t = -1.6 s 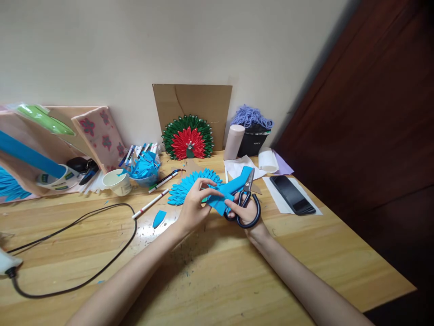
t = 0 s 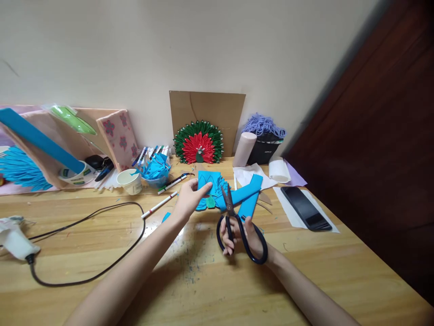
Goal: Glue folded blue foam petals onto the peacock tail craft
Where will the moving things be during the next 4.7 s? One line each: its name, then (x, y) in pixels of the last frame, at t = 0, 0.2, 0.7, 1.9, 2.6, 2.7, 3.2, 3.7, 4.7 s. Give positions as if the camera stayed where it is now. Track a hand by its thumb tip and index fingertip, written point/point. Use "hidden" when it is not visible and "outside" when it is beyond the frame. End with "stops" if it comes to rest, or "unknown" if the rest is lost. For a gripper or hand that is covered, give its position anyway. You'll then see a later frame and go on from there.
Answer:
small blue foam piece: (210, 182) (212, 185) hidden (216, 192) (216, 191) (216, 192) (215, 191) (209, 184) (209, 186)
right hand: (250, 216)/(224, 232) (240, 219)/(218, 236) (242, 219)/(220, 234) (240, 222)/(223, 233) (241, 222)/(223, 232) (241, 221)/(223, 232) (237, 222)/(224, 230) (240, 230)/(223, 238) (235, 231)/(224, 237)

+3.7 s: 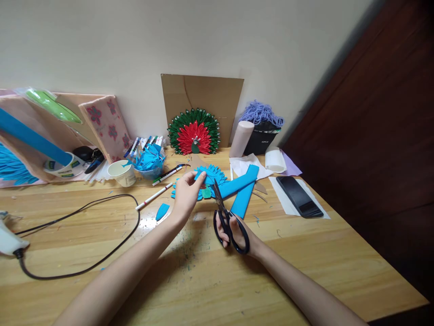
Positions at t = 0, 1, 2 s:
left hand: (208, 173)/(207, 178) (209, 173)/(208, 178) (216, 177)/(210, 187)

